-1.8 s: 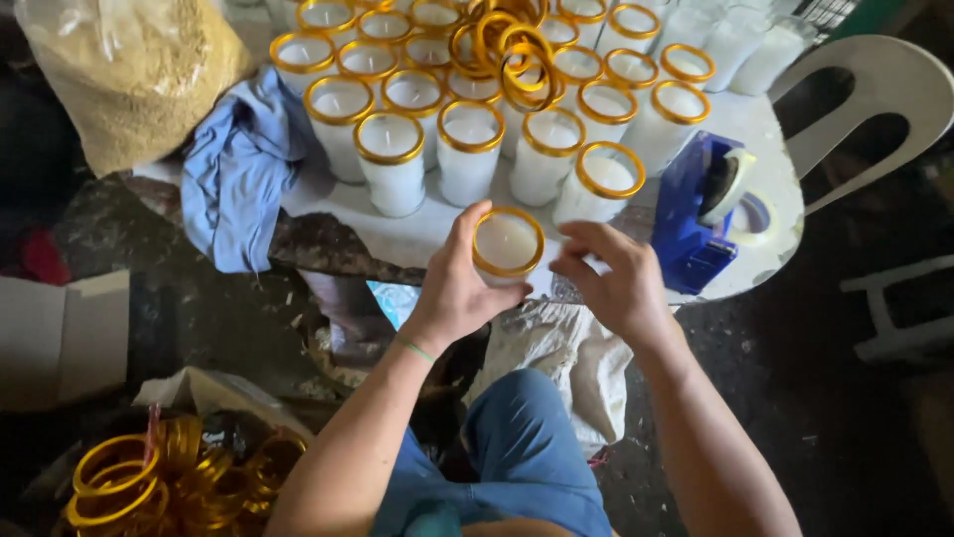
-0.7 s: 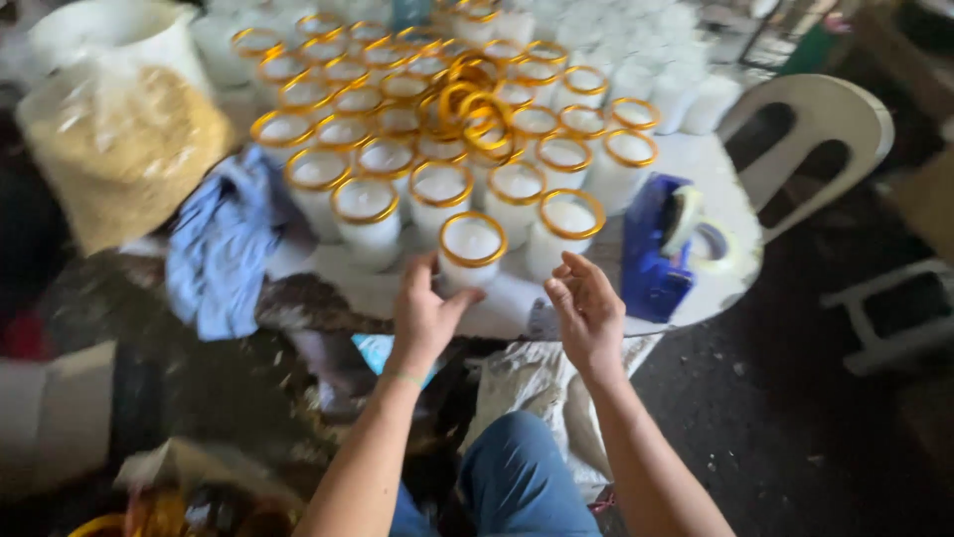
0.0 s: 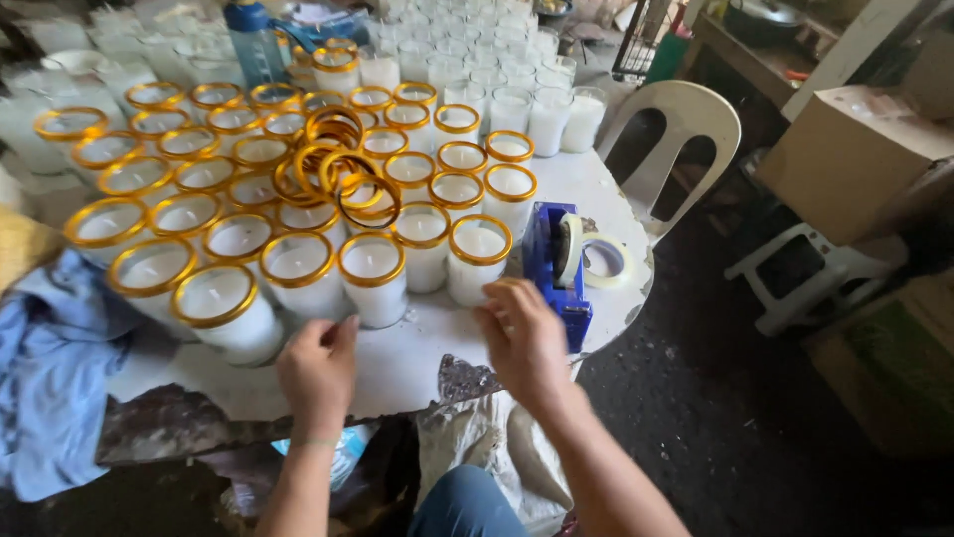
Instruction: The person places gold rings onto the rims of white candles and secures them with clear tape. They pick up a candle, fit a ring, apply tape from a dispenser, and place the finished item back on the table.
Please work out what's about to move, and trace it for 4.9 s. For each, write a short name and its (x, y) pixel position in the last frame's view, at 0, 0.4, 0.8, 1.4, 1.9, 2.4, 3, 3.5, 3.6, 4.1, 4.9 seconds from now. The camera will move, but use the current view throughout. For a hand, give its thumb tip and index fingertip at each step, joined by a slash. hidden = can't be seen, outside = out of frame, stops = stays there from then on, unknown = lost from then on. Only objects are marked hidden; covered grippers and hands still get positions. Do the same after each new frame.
white glass candle: (583, 119) (583, 119) (586, 111) (579, 124) (502, 262) (402, 347) (394, 345) (402, 439) (402, 437) (385, 429) (404, 395)
gold ring: (368, 198) (368, 198) (368, 198) (368, 198) (368, 198) (368, 198) (480, 238) (501, 358) (449, 407) (478, 320) (472, 389)
left hand: (356, 320)/(340, 331) (369, 329)/(359, 339) (366, 323)/(359, 340) (358, 318)/(347, 353) (366, 352)/(371, 328) (424, 393)/(379, 327) (428, 394)/(377, 316) (368, 423)/(408, 417) (370, 419)/(403, 418) (342, 422)/(408, 421) (347, 381)/(403, 366)
right hand: (484, 306)/(493, 299) (586, 150)/(605, 124) (551, 137)/(561, 107) (592, 128)/(614, 127) (551, 270)/(560, 256) (439, 299)/(437, 284) (484, 258)/(487, 265) (504, 388)/(535, 327) (445, 453)/(452, 409) (466, 353)/(505, 294) (485, 432)/(497, 397)

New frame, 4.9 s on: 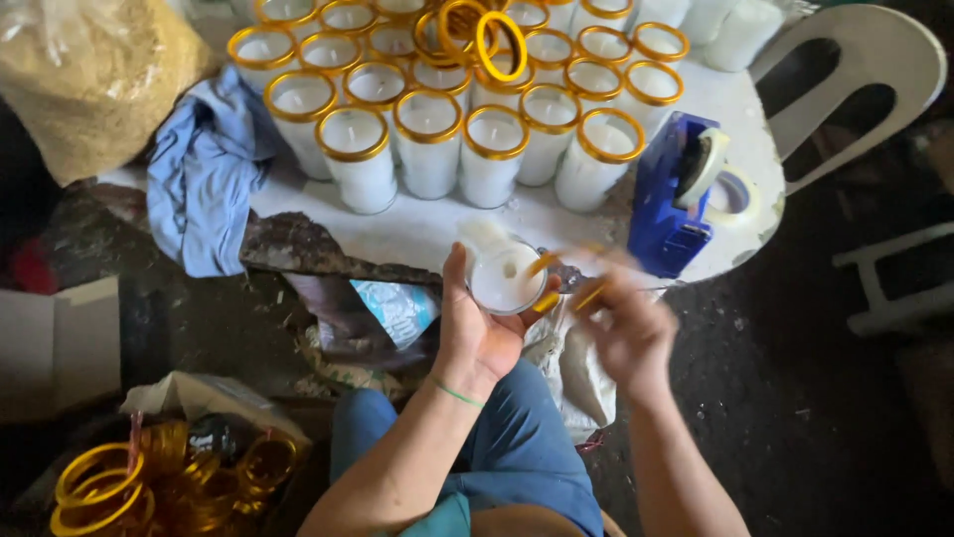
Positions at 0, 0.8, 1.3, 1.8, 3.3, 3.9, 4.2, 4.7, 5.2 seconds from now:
white glass candle: (502, 268) (569, 228) (560, 234) (561, 232) (567, 233) (567, 233) (567, 233) (567, 233) (574, 228)
gold ring: (568, 279) (577, 218) (565, 216) (566, 215) (573, 216) stops
left hand: (460, 239)/(508, 242) (590, 265)/(550, 178) (570, 264)/(550, 179) (576, 258)/(548, 178) (663, 249)/(683, 270) (680, 265)/(687, 279) (549, 257)/(563, 262) (529, 193)/(524, 186) (601, 255)/(547, 178)
right hand: (571, 320)/(592, 290) (593, 196)/(584, 181) (605, 200)/(599, 183) (587, 238)/(601, 200) (697, 395)/(715, 430) (654, 437)/(665, 430) (706, 363)/(725, 348) (679, 320)/(687, 300) (654, 349)/(678, 369)

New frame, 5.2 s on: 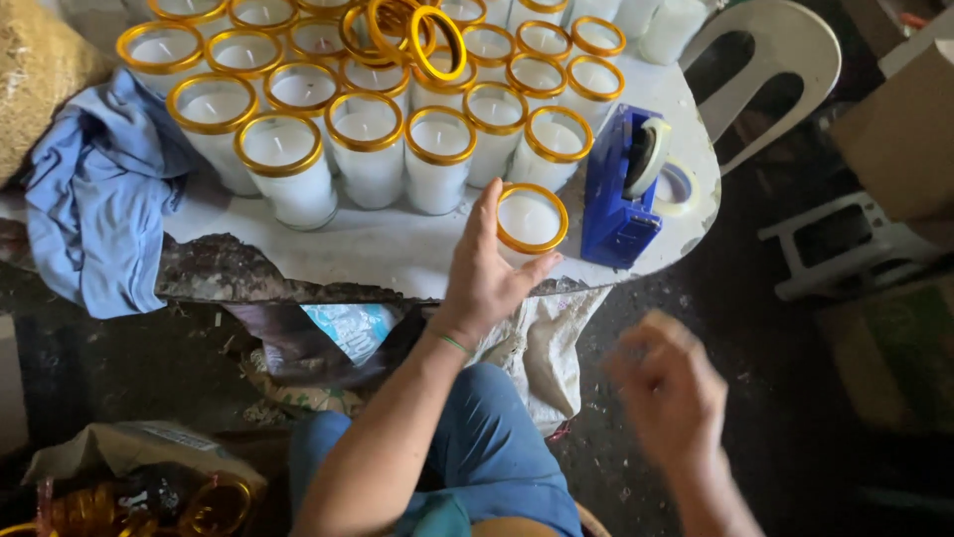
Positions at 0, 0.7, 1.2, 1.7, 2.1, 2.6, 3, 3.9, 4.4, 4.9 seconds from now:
white glass candle: (528, 230) (496, 250) (489, 244) (485, 240) (484, 248) (487, 235) (496, 233) (482, 233) stops
gold ring: (529, 218) (498, 239) (494, 229) (488, 230) (487, 236) (490, 226) (497, 220) (488, 222) stops
left hand: (556, 256)/(495, 179) (537, 282)/(471, 195) (499, 289)/(475, 182) (516, 277)/(462, 195) (493, 302)/(489, 199) (512, 268)/(479, 185) (532, 275)/(477, 174) (627, 311)/(619, 288) (592, 272)/(591, 233) (648, 152)/(676, 148)
right hand: (617, 349)/(641, 367) (529, 327)/(529, 271) (521, 255)/(519, 228) (553, 287)/(560, 295) (518, 241)/(529, 201) (522, 228)/(522, 199) (545, 247)/(557, 198) (690, 227)/(705, 210) (671, 163)/(681, 144) (681, 222)/(688, 209)

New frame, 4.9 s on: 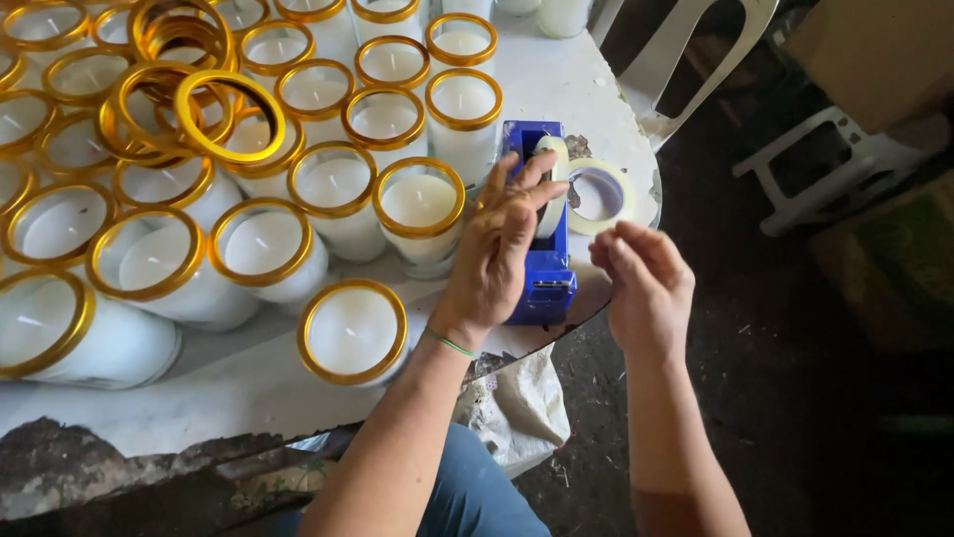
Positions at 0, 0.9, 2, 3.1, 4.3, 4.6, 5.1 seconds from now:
left hand: (525, 205)/(572, 176) (528, 160)/(566, 138) (539, 152)/(562, 128) (543, 153)/(563, 131) (586, 232)/(561, 130) stops
right hand: (612, 245)/(618, 226) (596, 242)/(599, 207) (582, 232)/(580, 202) (584, 224)/(590, 194) (573, 196)/(574, 192) (575, 193)/(584, 202) (576, 190)/(591, 208)

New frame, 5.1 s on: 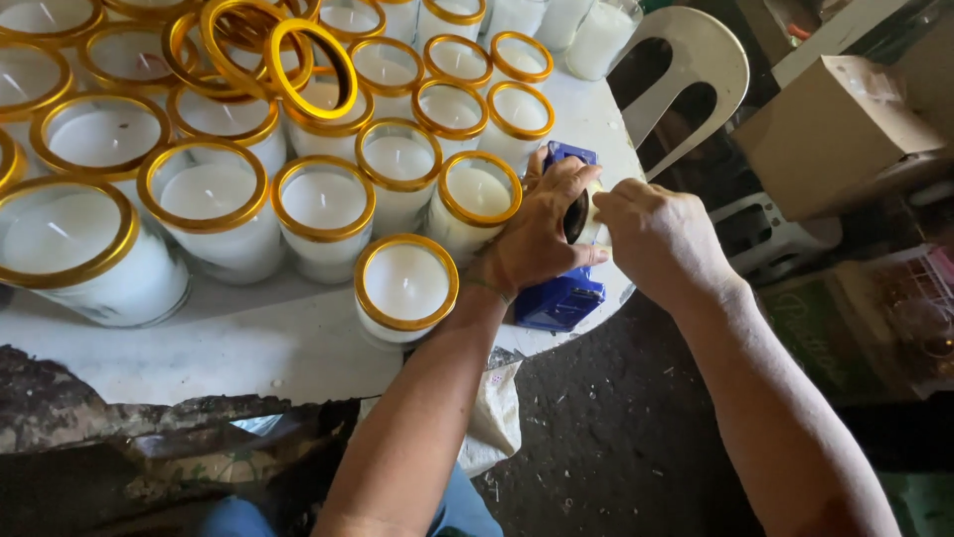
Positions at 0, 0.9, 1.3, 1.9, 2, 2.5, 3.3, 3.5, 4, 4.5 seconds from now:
right hand: (606, 216)/(617, 234) (596, 210)/(610, 234) (601, 196)/(599, 206) (607, 195)/(602, 198) (615, 187)/(606, 190) (594, 205)/(591, 207) (606, 209)/(605, 219) (607, 206)/(604, 220) (603, 208)/(607, 214) (597, 207)/(585, 208)

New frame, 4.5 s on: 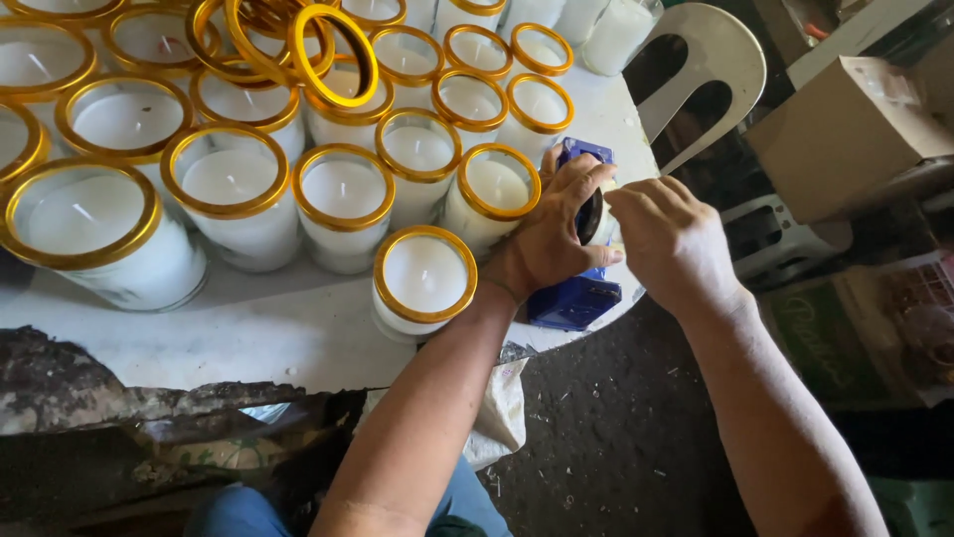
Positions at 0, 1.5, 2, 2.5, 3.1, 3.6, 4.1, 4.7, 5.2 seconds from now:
white glass candle: (423, 283) (423, 283) (423, 283) (423, 283) (423, 283) (423, 283) (423, 283) (423, 283) (446, 285)
gold ring: (425, 273) (425, 273) (425, 273) (425, 273) (425, 273) (425, 273) (425, 273) (425, 273) (446, 280)
left hand: (620, 259)/(616, 167) (619, 372)/(622, 392) (655, 422)/(656, 390) (609, 531)/(616, 475) (512, 497)/(519, 465) (517, 421)/(514, 408) (358, 345)/(383, 346) (375, 262)/(376, 250) (498, 315)/(400, 254)
right hand: (616, 204)/(605, 205) (654, 417)/(647, 447) (626, 285)/(629, 269) (599, 334)/(613, 307) (593, 358)/(604, 300) (511, 434)/(505, 374) (497, 394)/(481, 368) (525, 374)/(526, 363) (506, 460)/(509, 440)

